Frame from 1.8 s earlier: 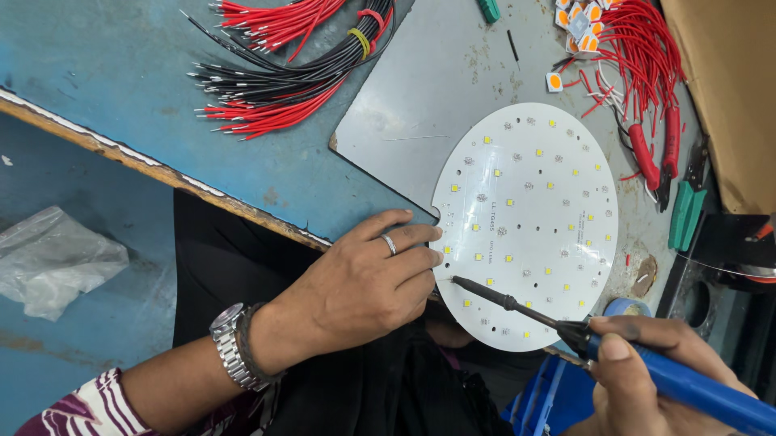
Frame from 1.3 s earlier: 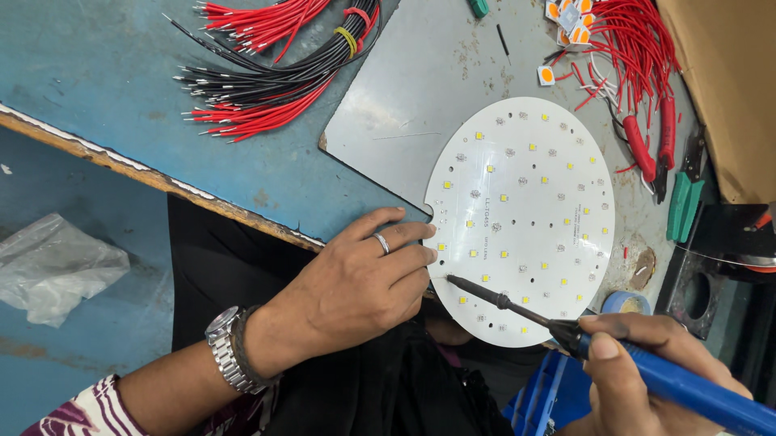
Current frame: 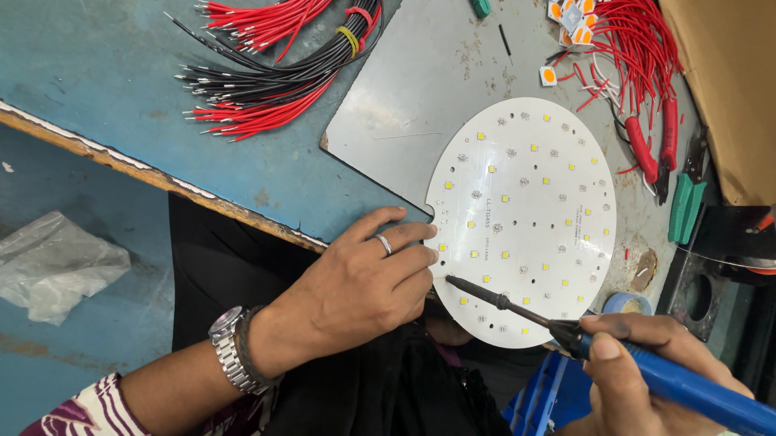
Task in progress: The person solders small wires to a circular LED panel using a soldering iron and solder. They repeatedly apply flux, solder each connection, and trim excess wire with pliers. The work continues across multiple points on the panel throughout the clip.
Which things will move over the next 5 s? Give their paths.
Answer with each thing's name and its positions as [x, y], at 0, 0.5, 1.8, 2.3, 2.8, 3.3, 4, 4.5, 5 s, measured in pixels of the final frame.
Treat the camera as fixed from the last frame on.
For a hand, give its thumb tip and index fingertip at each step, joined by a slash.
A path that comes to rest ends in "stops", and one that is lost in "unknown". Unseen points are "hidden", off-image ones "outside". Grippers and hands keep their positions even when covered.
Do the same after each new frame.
blue-handled soldering iron: [606, 350] [611, 353] [614, 349] [585, 435] [509, 350] [505, 357] [581, 393] [599, 367] [595, 372]
short thin silver wire: [439, 279] [439, 279] [438, 277] [382, 255] [341, 239] [333, 241] [404, 257] hidden hidden
left hand: [422, 287]/[417, 276] [419, 289]/[414, 275] [417, 285]/[413, 272] [380, 274]/[379, 264] [321, 242]/[314, 241] [315, 246]/[307, 245] [389, 262]/[391, 247] [432, 291]/[424, 277] [430, 293]/[423, 287]
right hand: [597, 332]/[604, 329] [606, 338]/[606, 331] [617, 338]/[619, 331] outside/[596, 427] [476, 349]/[499, 347] [475, 350]/[495, 347] [573, 384]/[597, 381] [613, 358]/[613, 363] [607, 363]/[607, 364]

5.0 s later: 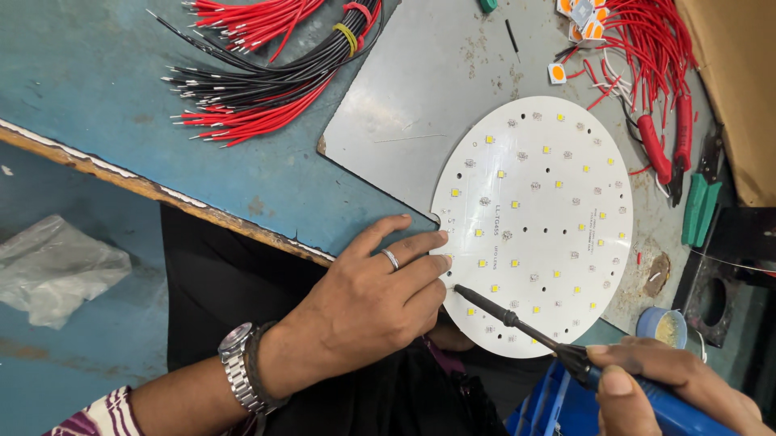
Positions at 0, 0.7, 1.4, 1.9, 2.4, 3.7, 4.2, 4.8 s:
blue-handled soldering iron: [600, 375] [600, 371] [597, 363] [600, 367] [591, 369] [579, 372] [601, 369] [585, 358]
left hand: [431, 297]/[425, 292] [426, 293]/[417, 288] [422, 291]/[424, 279] [422, 289]/[425, 278] [421, 289]/[424, 278] [421, 287]/[421, 276] stops
right hand: [612, 367]/[612, 367] [619, 363]/[615, 359] [609, 351]/[610, 355] [618, 354]/[619, 356] [609, 361]/[602, 361] [577, 360]/[583, 356] [611, 357]/[612, 358] [586, 347]/[586, 340]

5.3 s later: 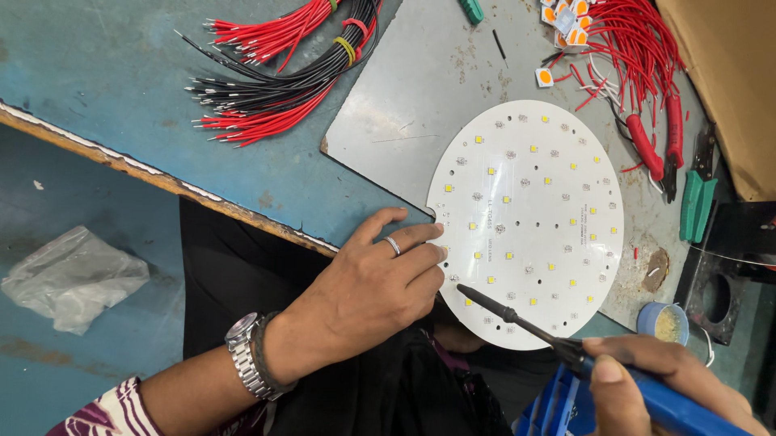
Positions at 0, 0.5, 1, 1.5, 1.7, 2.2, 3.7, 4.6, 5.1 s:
blue-handled soldering iron: [601, 369] [597, 363] [590, 357] [601, 360] [600, 360] [596, 365] outside hidden hidden
red-handled cutting pliers: [660, 147] [660, 147] [660, 147] [660, 147] [660, 147] [660, 147] [660, 147] outside [512, 346]
left hand: [425, 280]/[427, 272] [425, 286]/[425, 273] [426, 283]/[426, 273] [425, 282]/[428, 272] [426, 284]/[428, 272] [425, 281]/[423, 272] [370, 260]/[373, 252] [459, 312]/[460, 253] [505, 310]/[515, 292]
right hand: [603, 354]/[604, 349] [598, 352]/[602, 344] [588, 346]/[595, 339] [603, 344]/[607, 340] [601, 349]/[607, 344] [599, 349]/[602, 344] [748, 291]/[739, 262] outside [540, 340]/[545, 309]

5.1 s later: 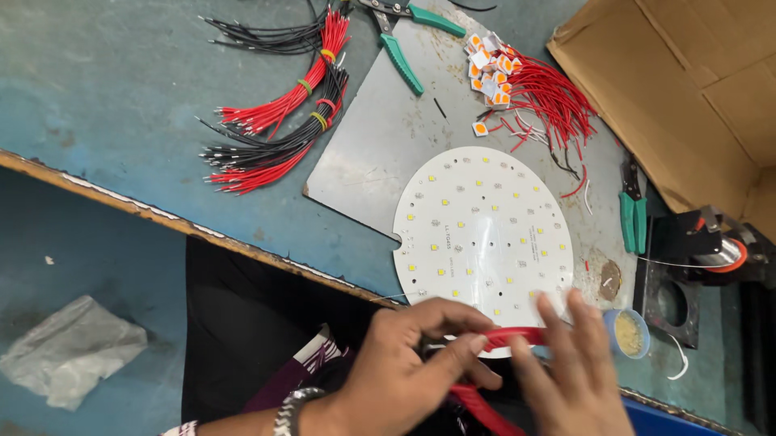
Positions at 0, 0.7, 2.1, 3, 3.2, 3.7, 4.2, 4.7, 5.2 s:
red-handled cutting pliers: [485, 369] [481, 312] [479, 314] [549, 245] [594, 168] [584, 175] stops
small blue flux cup: [627, 333] [627, 333] [627, 333] [627, 333] [627, 333] [627, 333] [627, 333] [617, 359] [549, 359]
short thin silver wire: hidden [434, 306] hidden [432, 313] [425, 310] [388, 294] [403, 277] [442, 316] [482, 356]
left hand: [478, 339]/[488, 323] [415, 319]/[423, 301] [422, 317]/[424, 305] [415, 321]/[413, 308] [405, 321]/[404, 306] [370, 298]/[363, 289] [367, 294]/[380, 279] [405, 339]/[403, 334] [466, 376]/[459, 373]
right hand: [527, 375]/[523, 340] [534, 351]/[493, 280] [550, 350]/[495, 288] [584, 268]/[563, 210] [580, 189]/[613, 145] [583, 206]/[613, 153] [559, 363]/[654, 309] [540, 356]/[650, 336] [469, 360]/[597, 363]

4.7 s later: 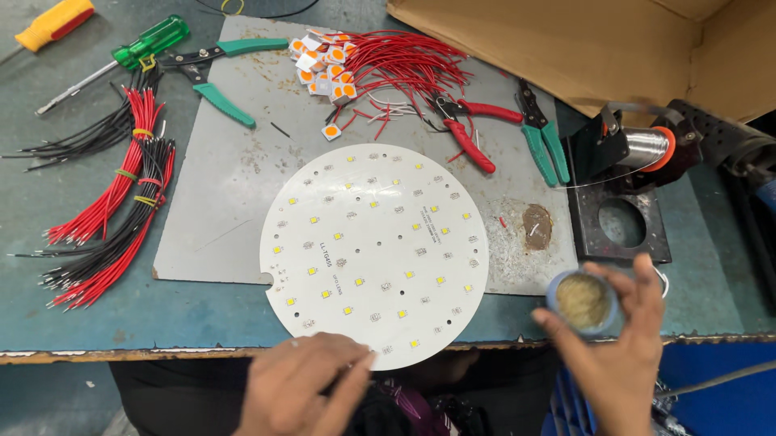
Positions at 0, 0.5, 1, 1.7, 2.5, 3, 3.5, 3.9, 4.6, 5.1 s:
small blue flux cup: [582, 302] [484, 337] [482, 337] [504, 336] [527, 338] [480, 355] [532, 301] stops
short thin silver wire: [393, 322] [446, 348] [461, 363] [440, 341] [437, 356] [435, 365] [343, 344] [343, 324] [386, 337] [400, 332]
left hand: [365, 357]/[358, 355] [436, 374]/[424, 375] [445, 392]/[433, 383] [412, 348]/[409, 354] [407, 359]/[405, 366] [407, 372]/[405, 378] [313, 365]/[311, 358] [318, 347]/[310, 338] [373, 353]/[365, 343] [381, 349]/[374, 338]
right hand: [534, 317]/[634, 256] [452, 350]/[547, 318] [447, 348]/[541, 316] [464, 354]/[582, 311] [494, 360]/[617, 315] [461, 395]/[562, 311] [523, 318]/[611, 262] [646, 304]/[693, 274] [691, 323]/[706, 298] [663, 352]/[661, 335]

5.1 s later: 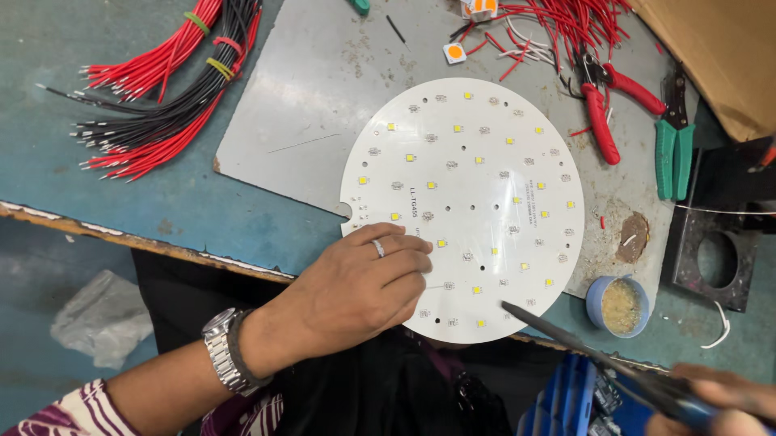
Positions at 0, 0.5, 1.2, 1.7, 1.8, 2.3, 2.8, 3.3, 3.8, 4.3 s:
blue-handled soldering iron: [679, 402] [620, 362] [599, 372] [640, 358] [637, 357] [608, 363] [601, 365] [616, 364] [604, 361] [614, 369]
right hand: [677, 377]/[678, 361] [633, 341]/[634, 340] [595, 363]/[603, 360] [652, 348]/[650, 347] [654, 348]/[653, 346] [595, 345]/[608, 338] [582, 346]/[598, 336] [621, 349]/[625, 341] [595, 341]/[605, 335] [612, 357]/[621, 346]

